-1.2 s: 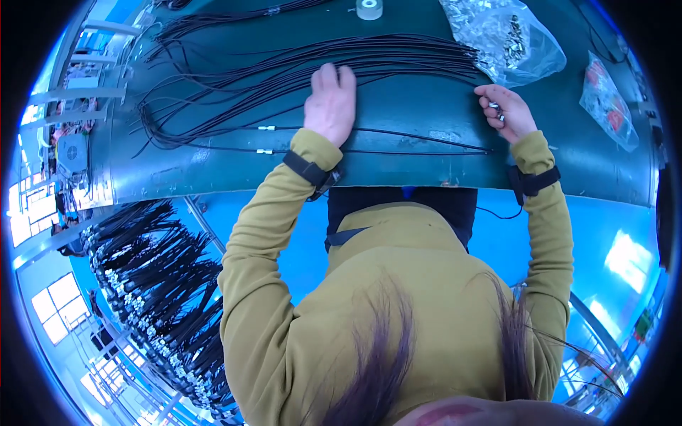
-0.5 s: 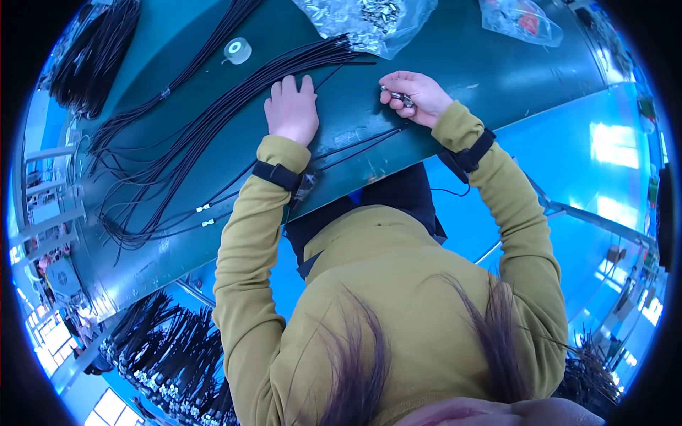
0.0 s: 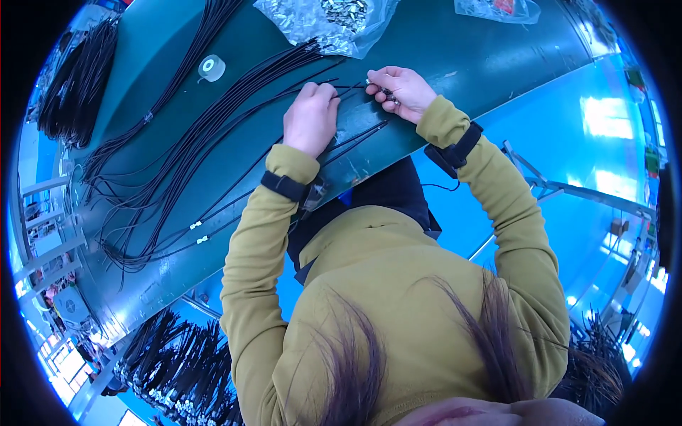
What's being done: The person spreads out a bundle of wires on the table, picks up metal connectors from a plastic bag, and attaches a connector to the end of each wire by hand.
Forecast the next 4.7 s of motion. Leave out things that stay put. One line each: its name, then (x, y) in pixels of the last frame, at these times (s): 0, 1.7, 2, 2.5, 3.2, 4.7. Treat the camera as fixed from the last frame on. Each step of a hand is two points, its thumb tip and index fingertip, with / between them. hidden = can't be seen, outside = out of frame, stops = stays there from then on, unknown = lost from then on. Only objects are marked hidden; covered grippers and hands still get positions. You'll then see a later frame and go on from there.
handful of small metal connectors: (389, 96) (379, 110) (374, 107) hidden hidden hidden
left hand: (338, 103)/(335, 98) (341, 112)/(343, 110) (350, 107)/(351, 101) (332, 113)/(329, 110) (196, 211)/(195, 209) (289, 182)/(288, 180)
right hand: (367, 72)/(369, 81) (362, 97)/(352, 97) (354, 89)/(350, 100) (356, 95)/(357, 99) (377, 98)/(382, 97) (385, 106)/(390, 104)

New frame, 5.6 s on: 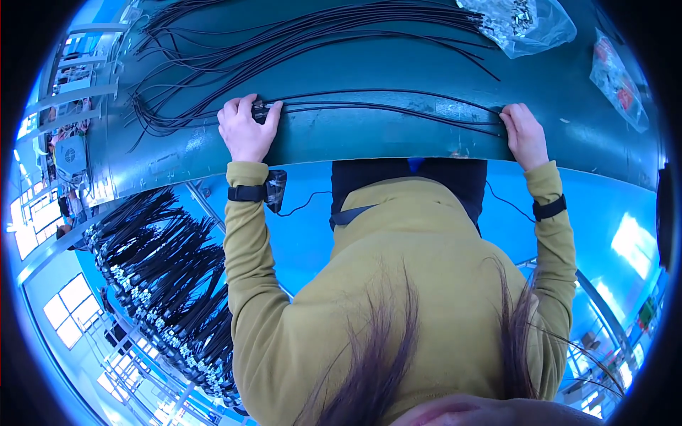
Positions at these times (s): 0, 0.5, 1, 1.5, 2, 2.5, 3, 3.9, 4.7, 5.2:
thin black wire: (309, 94) (332, 91) (313, 106) stops
thin black wire: hidden hidden hidden (336, 37) (284, 81) (328, 79) (330, 82) (326, 81) (335, 84) (333, 82)
left hand: (276, 106)/(253, 95) (265, 107)/(260, 99) (299, 82)/(296, 72) (323, 46)/(327, 37) (380, 65)/(381, 56) (472, 64)/(469, 59) (470, 70)/(466, 66) (475, 76)/(476, 69) (483, 76)/(483, 73) (483, 79)/(484, 76)
right hand: (505, 115)/(507, 114) (501, 113)/(503, 113) (504, 92)/(502, 101) (474, 56)/(473, 61) (491, 57)/(489, 65) (513, 70)/(506, 73) (514, 70)/(507, 69) (496, 70)/(492, 70) (506, 79)/(500, 75) (506, 80)/(495, 71)

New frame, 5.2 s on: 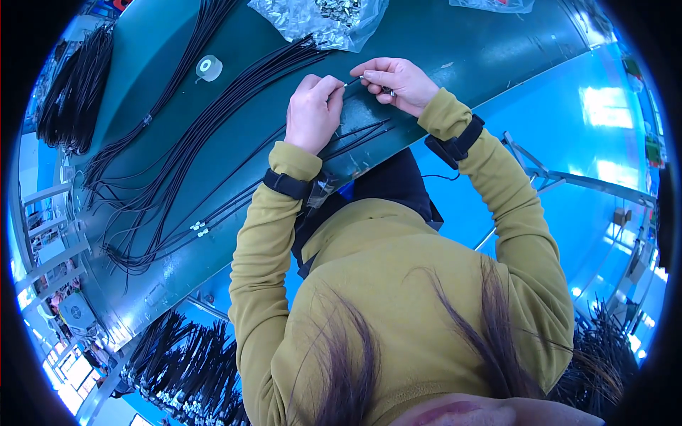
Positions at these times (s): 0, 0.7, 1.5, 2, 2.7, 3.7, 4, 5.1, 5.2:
thin black wire: (234, 173) (229, 174) (221, 200) (222, 202) (211, 202) (236, 170) stops
left hand: (341, 91)/(340, 88) (341, 92)/(336, 91) (196, 216)/(195, 212) (188, 212)/(189, 204) (189, 172)/(189, 166) (320, 84)/(314, 77) (334, 86)/(330, 79) (345, 92)/(339, 93) (345, 92)/(339, 93)
right hand: (364, 75)/(351, 73) (356, 78)/(357, 82) (379, 107)/(384, 103) (384, 109)/(391, 106) (385, 106)/(392, 105) (369, 68)/(357, 72) (371, 69)/(363, 72) (367, 74)/(367, 78) (368, 74)/(368, 79)

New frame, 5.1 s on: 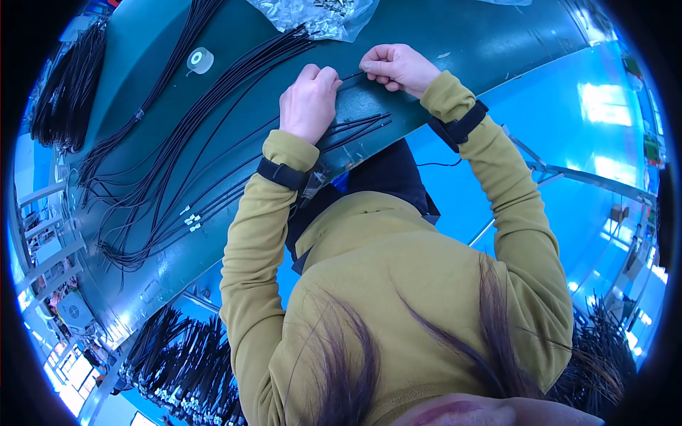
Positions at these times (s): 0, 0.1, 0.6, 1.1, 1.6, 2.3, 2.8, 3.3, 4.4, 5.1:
thin black wire: (218, 127) (218, 127) (218, 127) (221, 122) (221, 124) (221, 125) (213, 133) (239, 136) (224, 167) hidden
left hand: (338, 82)/(332, 83) (338, 82)/(332, 83) (345, 83)/(341, 78) (346, 75)/(342, 74) (343, 79)/(339, 80) (349, 88)/(348, 84) (358, 77)/(355, 73) (235, 140)/(232, 142) (186, 199)/(184, 197) (256, 119)/(250, 111)
right hand: (361, 64)/(362, 68) (362, 63)/(362, 69) (346, 71)/(347, 77) (370, 55)/(360, 61) (367, 57)/(361, 65) (354, 71)/(353, 74) (363, 66)/(359, 74) (383, 69)/(383, 73) (379, 80)/(384, 81) (373, 67)/(369, 70)

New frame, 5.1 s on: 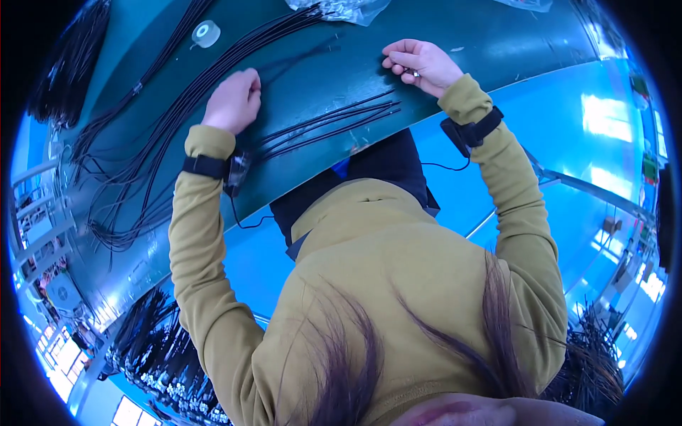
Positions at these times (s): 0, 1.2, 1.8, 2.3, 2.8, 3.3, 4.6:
thin black wire: (259, 85) (237, 135) (240, 132) (241, 132) (238, 127) (236, 136) (217, 158)
handful of small metal connectors: (410, 72) hidden (393, 70) (396, 68) (391, 67) (392, 64) hidden
left hand: (260, 94)/(254, 86) (339, 66)/(340, 61) (354, 60)/(350, 56) (357, 63)/(353, 61) (358, 67)/(356, 68) (348, 57)/(344, 55) (178, 186)/(178, 182)
right hand: (388, 50)/(383, 53) (369, 47)/(365, 49) (375, 46)/(364, 47) (377, 39)/(368, 43) (371, 37)/(364, 42) (373, 34)/(364, 38) (392, 71)/(398, 74)

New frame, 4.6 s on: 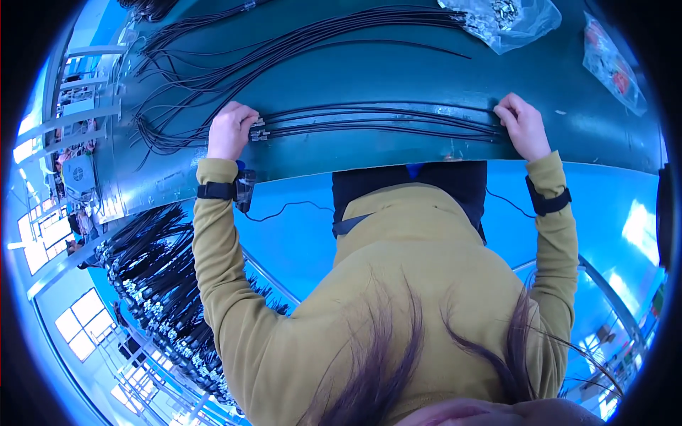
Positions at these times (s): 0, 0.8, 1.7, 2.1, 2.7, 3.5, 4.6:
thin black wire: (304, 51) (309, 73) (330, 79) (338, 76) (340, 80) stops
left hand: (254, 116)/(255, 112) (422, 75)/(423, 67) (434, 78)/(434, 76) (468, 89)/(468, 86) (469, 89)/(467, 87) (463, 89)/(463, 88) (322, 81)/(321, 78)
right hand: (498, 106)/(501, 111) (503, 89)/(494, 83) (495, 89)/(486, 84) (472, 88)/(466, 85) (495, 81)/(489, 77) (481, 77)/(483, 75) (495, 95)/(495, 96)

